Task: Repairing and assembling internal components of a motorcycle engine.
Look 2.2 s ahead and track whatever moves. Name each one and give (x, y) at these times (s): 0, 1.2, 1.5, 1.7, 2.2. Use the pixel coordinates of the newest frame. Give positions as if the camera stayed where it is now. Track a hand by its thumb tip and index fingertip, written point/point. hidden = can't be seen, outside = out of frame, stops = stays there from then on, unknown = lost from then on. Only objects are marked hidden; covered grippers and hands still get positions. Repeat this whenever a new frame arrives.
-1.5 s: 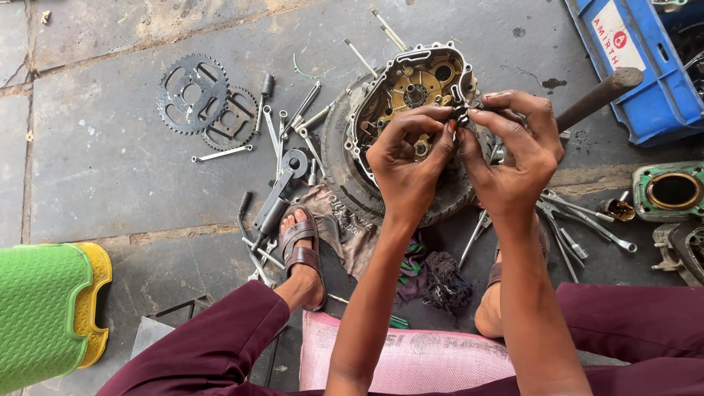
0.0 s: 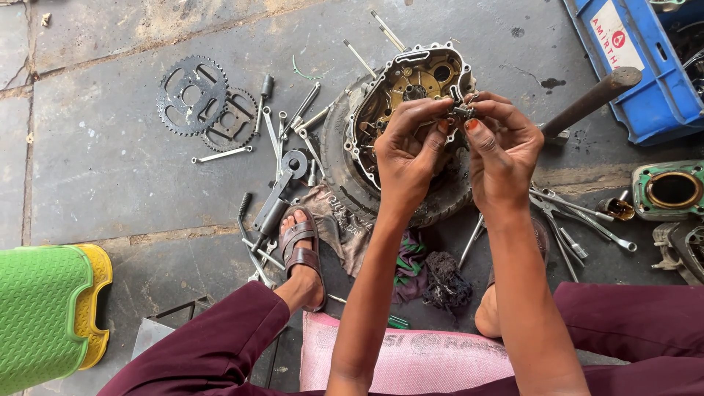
right hand: (470, 124)/(477, 106) (447, 125)/(456, 107) (446, 126)/(457, 106) (450, 123)/(459, 106) (460, 124)/(469, 109)

